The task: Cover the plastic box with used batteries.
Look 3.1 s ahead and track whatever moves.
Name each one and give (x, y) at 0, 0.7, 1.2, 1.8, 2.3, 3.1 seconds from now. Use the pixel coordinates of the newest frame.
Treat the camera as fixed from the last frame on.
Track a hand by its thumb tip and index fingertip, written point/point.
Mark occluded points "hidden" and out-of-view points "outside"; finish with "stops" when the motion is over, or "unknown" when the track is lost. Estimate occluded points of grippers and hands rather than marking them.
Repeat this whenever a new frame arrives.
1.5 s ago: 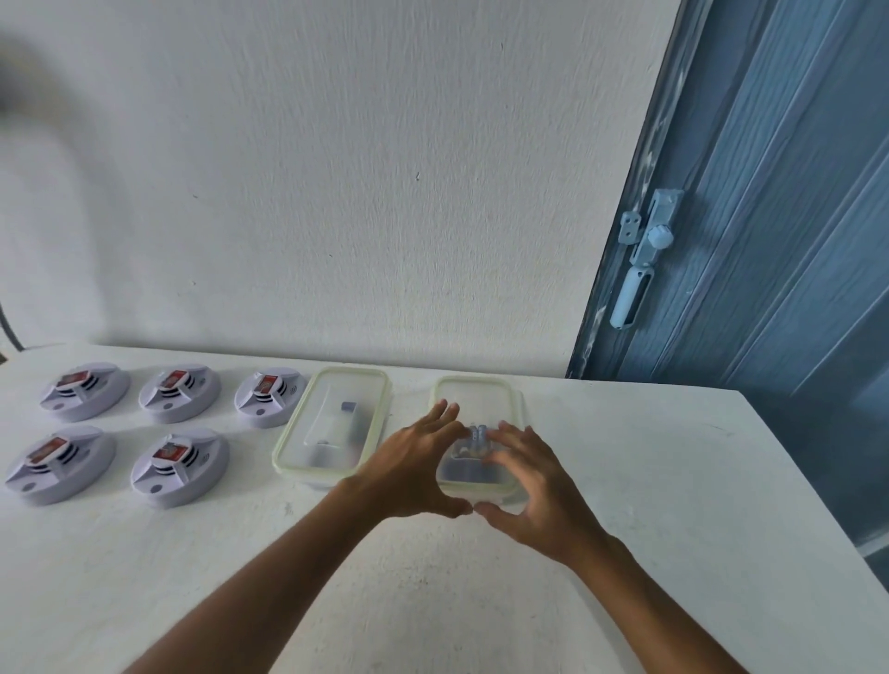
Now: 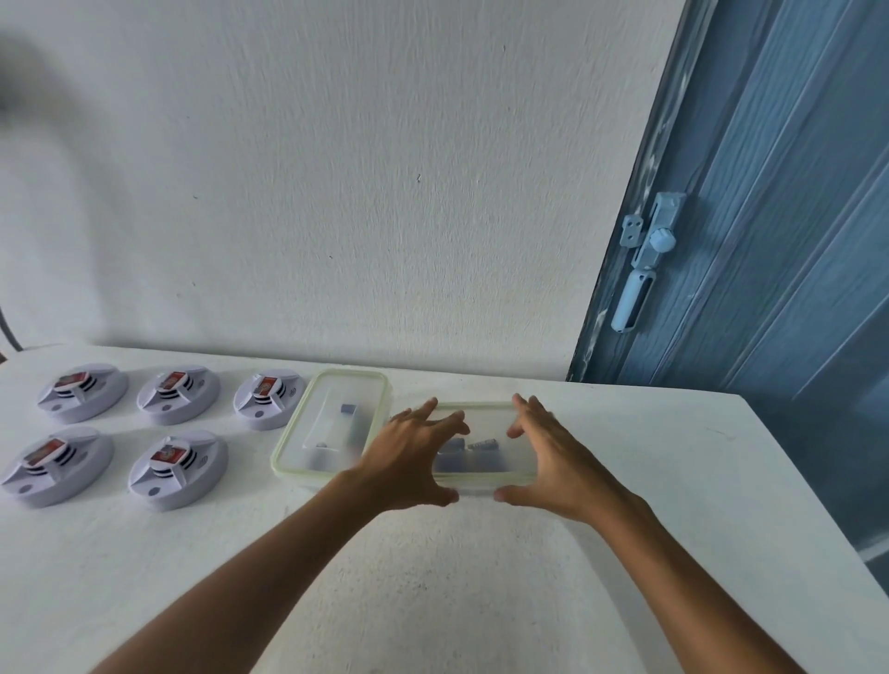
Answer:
clear lidded plastic box with batteries: (475, 446) (472, 444) (470, 454) (447, 449) (448, 435) (444, 440)
left hand: (460, 496)/(467, 420) (459, 486)/(467, 427) (405, 480)/(401, 392) (332, 488)/(350, 431) (334, 482)/(355, 425) (328, 505)/(343, 432)
right hand: (487, 493)/(500, 429) (478, 493)/(488, 416) (466, 474)/(491, 425) (447, 507)/(436, 444) (452, 491)/(444, 426) (441, 507)/(442, 432)

